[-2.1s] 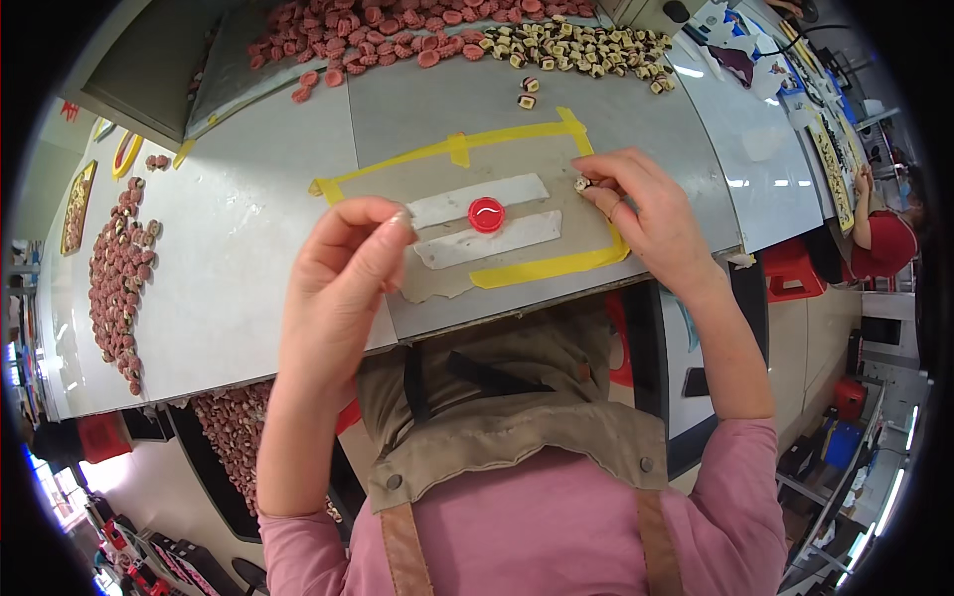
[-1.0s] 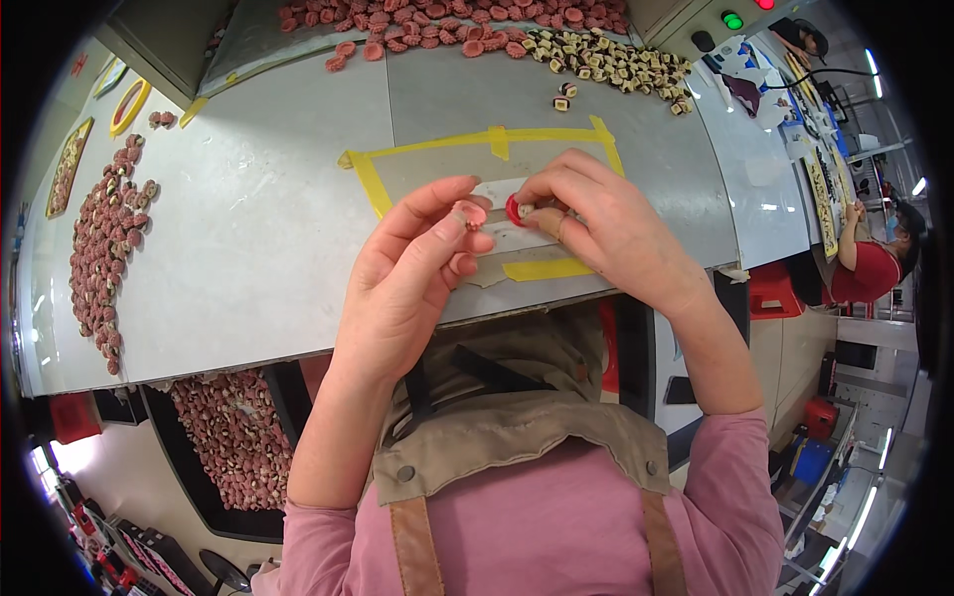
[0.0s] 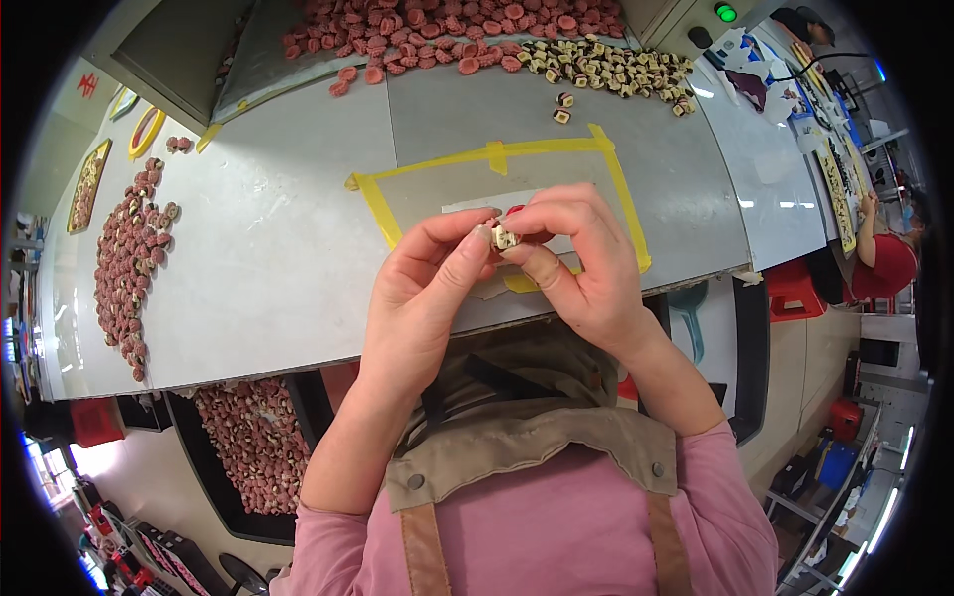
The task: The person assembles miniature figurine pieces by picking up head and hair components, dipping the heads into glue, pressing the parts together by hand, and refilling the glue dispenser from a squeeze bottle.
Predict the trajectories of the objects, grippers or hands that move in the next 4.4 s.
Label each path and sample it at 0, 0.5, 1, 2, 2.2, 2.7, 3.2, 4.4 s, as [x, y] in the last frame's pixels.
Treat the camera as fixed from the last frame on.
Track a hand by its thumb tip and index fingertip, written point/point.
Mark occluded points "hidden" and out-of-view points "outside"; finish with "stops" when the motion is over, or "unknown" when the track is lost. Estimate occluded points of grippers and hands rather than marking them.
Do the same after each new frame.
pink figurine hair piece: [490, 235] [500, 245] [516, 257] hidden hidden hidden hidden hidden
cream and brown figurine head: [504, 237] [513, 246] [527, 258] hidden hidden hidden hidden hidden
pink figurine hair piece: hidden hidden hidden hidden [475, 68] [409, 188] [468, 224] [481, 236]
cream and brown figurine head: [565, 100] [565, 100] [565, 100] [583, 103] [599, 170] [606, 207] [604, 201] [530, 218]
left hand: [477, 239]/[485, 215] [490, 253]/[492, 215] [529, 273]/[496, 199] [499, 92]/[501, 65] [469, 83]/[470, 63] [415, 191]/[423, 168] [447, 228]/[469, 193] [463, 239]/[477, 206]
right hand: [513, 253]/[514, 222] [510, 265]/[521, 226] [520, 269]/[521, 239] [584, 109]/[578, 92] [607, 178]/[602, 162] [620, 217]/[613, 199] [615, 210]/[609, 190] [543, 231]/[530, 211]

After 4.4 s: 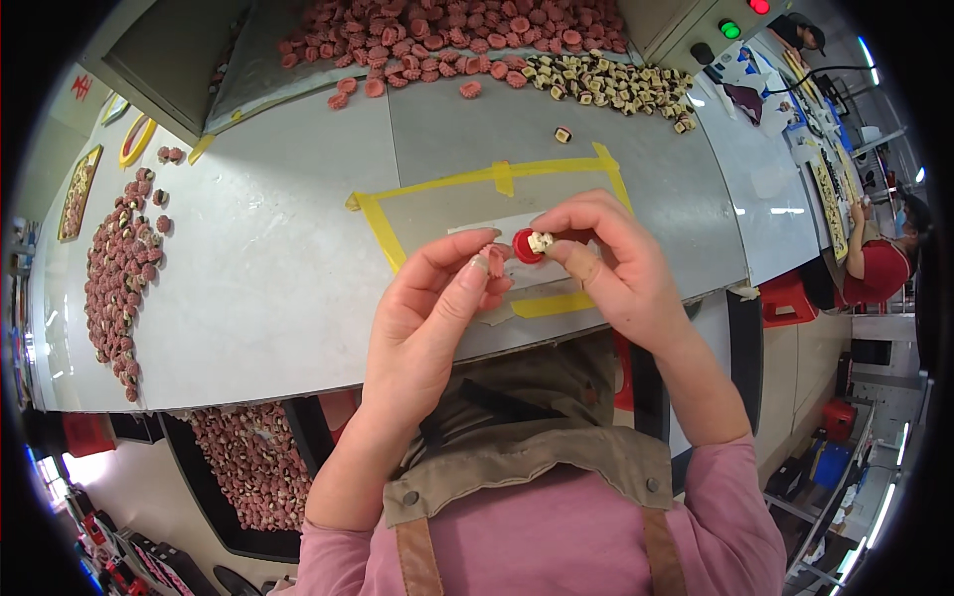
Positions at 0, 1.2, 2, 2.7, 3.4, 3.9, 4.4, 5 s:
pink figurine hair piece: [493, 262] [513, 296] hidden hidden hidden hidden hidden hidden
cream and brown figurine head: [540, 241] [531, 292] hidden hidden hidden hidden hidden hidden
cream and brown figurine head: hidden hidden hidden [710, 121] [710, 121] [694, 129] [611, 217] [608, 223]
left hand: [475, 267]/[488, 231] [526, 313]/[507, 243] [237, 222]/[228, 200] [410, 202]/[454, 156] [461, 117]/[473, 92] [437, 103]/[436, 71] [429, 106]/[427, 80] [427, 98]/[424, 68]
right hand: [554, 256]/[542, 235] [525, 307]/[526, 273] [511, 339]/[533, 333] [508, 350]/[552, 338] [713, 170]/[716, 155] [685, 138]/[688, 124] [611, 231]/[606, 207] [619, 230]/[613, 211]

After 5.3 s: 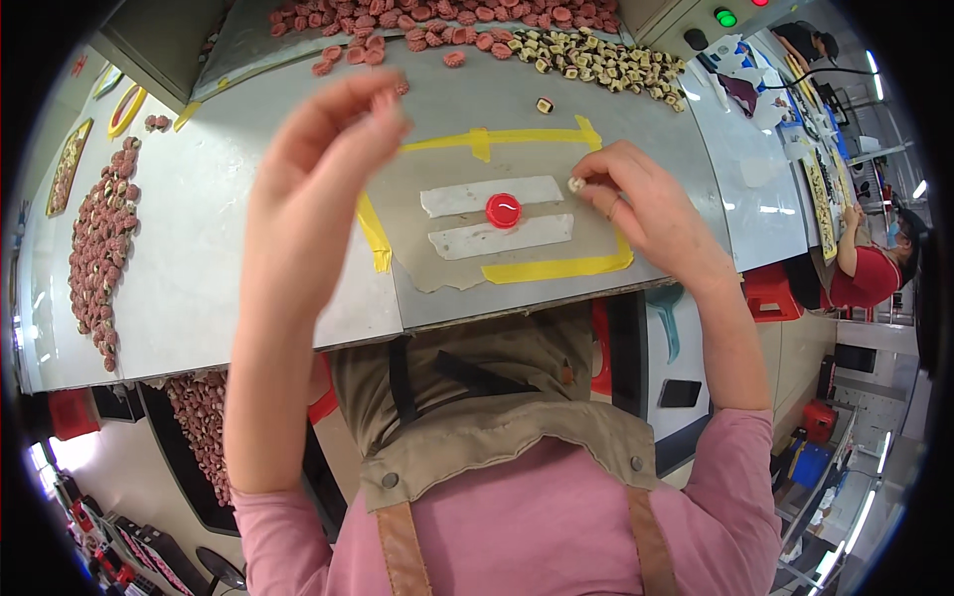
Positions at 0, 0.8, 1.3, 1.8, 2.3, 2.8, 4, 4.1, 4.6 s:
pink figurine hair piece: [386, 101] [438, 210] [440, 213] [459, 215] [483, 226] [490, 229] [443, 229] [375, 224] hidden
cream and brown figurine head: [577, 185] [495, 209] [498, 205] [517, 207] [506, 222] [516, 230] [447, 219] [376, 218] hidden
left hand: [390, 113]/[393, 83] [415, 212]/[439, 173] [408, 214]/[433, 177] [431, 215]/[451, 186] [475, 252]/[472, 218] [476, 248]/[480, 224] [443, 237]/[433, 202] [365, 228]/[363, 203] [192, 167]/[185, 144]
right hand: [588, 195]/[583, 179] [512, 218]/[514, 203] [512, 215]/[516, 198] [527, 222]/[522, 199] [504, 238]/[508, 214] [505, 253]/[514, 224] [517, 246]/[534, 196] [551, 223]/[561, 171] [570, 212]/[570, 166]

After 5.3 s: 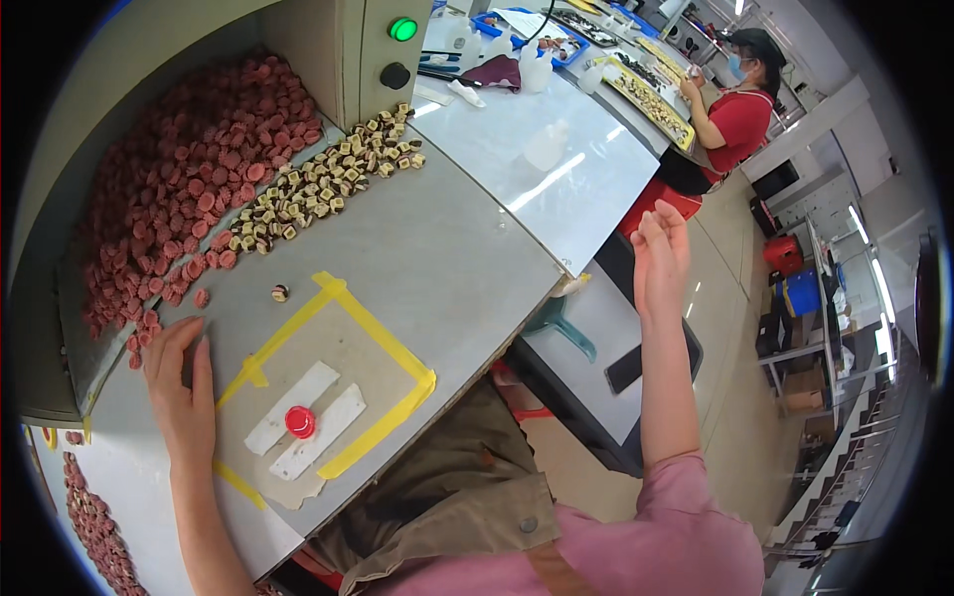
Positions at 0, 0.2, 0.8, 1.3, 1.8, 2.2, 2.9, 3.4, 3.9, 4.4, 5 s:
translucent glue squeeze bottle: [546, 149] [546, 149] [534, 172] [380, 387] [375, 393] [376, 391] [571, 138] [557, 155] stops
cream and brown figurine head: [279, 292] [279, 292] [279, 292] [279, 292] [279, 292] [279, 292] [279, 292] [279, 292] [279, 292] [279, 292] [328, 335]
left hand: [195, 349]/[191, 327] [197, 349]/[194, 330] [203, 359]/[199, 342] [208, 367]/[203, 345] [207, 369]/[205, 354] [210, 363]/[206, 341] [189, 358]/[181, 337] [191, 355]/[188, 341] [197, 361]/[189, 347] [190, 368]/[181, 354] [175, 367]/[170, 347]
right hand: [646, 217]/[651, 202] [618, 171]/[625, 161] [507, 177]/[514, 170] [388, 419]/[364, 376] [390, 420]/[367, 381] [388, 419]/[367, 378] [549, 135]/[573, 132] [578, 138]/[600, 134] [422, 257]/[439, 248] [354, 300]/[361, 292] [320, 358]/[310, 342]

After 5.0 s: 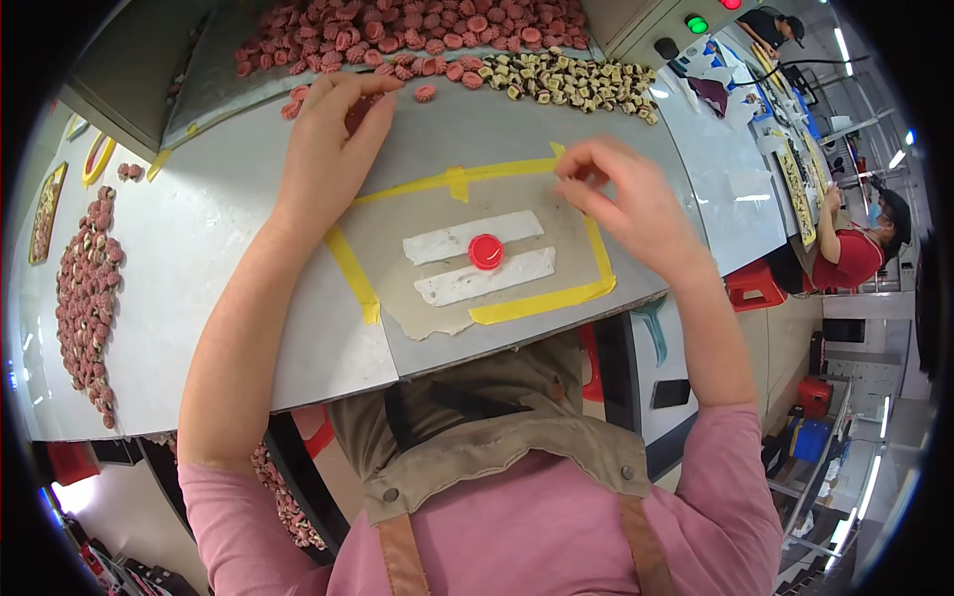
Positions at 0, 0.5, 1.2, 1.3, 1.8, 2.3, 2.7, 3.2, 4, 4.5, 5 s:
pink figurine hair piece: hidden [441, 204] [404, 257] [402, 257] [400, 266] [433, 275] [459, 267] [477, 299] hidden hidden hidden
cream and brown figurine head: [563, 179] [570, 211] [553, 214] [552, 213] [489, 254] [492, 250] [471, 263] [484, 297] hidden hidden hidden
pink figurine hair piece: hidden hidden hidden hidden hidden hidden hidden hidden hidden [342, 109] [431, 241]
cream and brown figurine head: hidden hidden hidden hidden hidden hidden hidden hidden hidden [540, 109] [580, 215]
left hand: [390, 105]/[392, 88] [410, 202]/[434, 161] [375, 264]/[398, 215] [374, 264]/[397, 216] [385, 274]/[398, 228] [419, 285]/[427, 241] [446, 285]/[447, 254] [459, 298]/[440, 234] [231, 263]/[224, 230] [355, 114]/[348, 87] [427, 244]/[423, 211]
right hand: [566, 188]/[564, 170] [577, 225]/[568, 202] [567, 220]/[557, 206] [566, 219]/[558, 207] [504, 260]/[497, 241] [500, 264]/[494, 247] [480, 280]/[477, 256] [502, 315]/[497, 262] [562, 156]/[556, 129] [540, 118]/[542, 101] [585, 225]/[574, 209]

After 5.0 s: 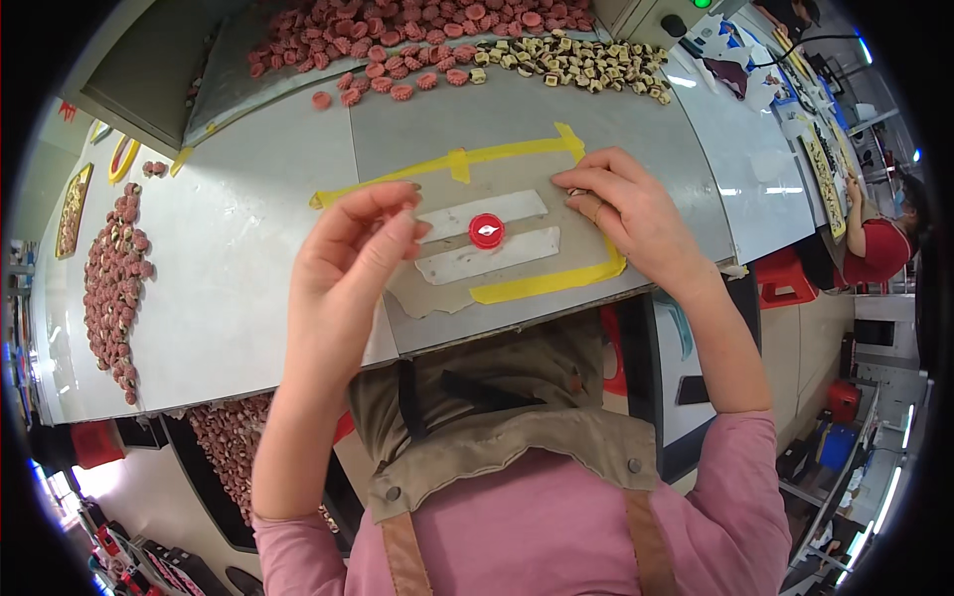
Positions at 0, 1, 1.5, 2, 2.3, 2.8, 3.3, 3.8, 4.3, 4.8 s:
pink figurine hair piece: [408, 218] [382, 245] [363, 249] [360, 251] [362, 259] [397, 258] [427, 275] [455, 260] [167, 231] hidden
cream and brown figurine head: [574, 192] [550, 207] [510, 215] [447, 240] [443, 241] [435, 250] [451, 270] [463, 264] [171, 236] hidden
pink figurine hair piece: [320, 100] [320, 100] [320, 100] [320, 100] [320, 100] [320, 100] [320, 100] [320, 100] [320, 100] [346, 131]
cream and brown figurine head: [479, 74] [479, 74] [479, 74] [479, 74] [479, 74] [479, 74] [479, 74] [479, 74] [479, 74] [539, 89]
left hand: [402, 219]/[403, 190] [371, 254]/[391, 212] [357, 246]/[389, 207] [371, 255]/[390, 211] [384, 260]/[396, 215] [407, 262]/[420, 230] [423, 271]/[421, 220] [464, 281]/[446, 220] [270, 187]/[264, 141] [351, 141]/[352, 114]
right hand: [579, 202]/[568, 186] [579, 219]/[579, 193] [583, 216]/[569, 197] [499, 238]/[484, 220] [487, 243]/[476, 223] [464, 263]/[457, 231] [455, 277]/[462, 231] [475, 273]/[466, 239] [520, 86]/[516, 65] [555, 101]/[551, 91]

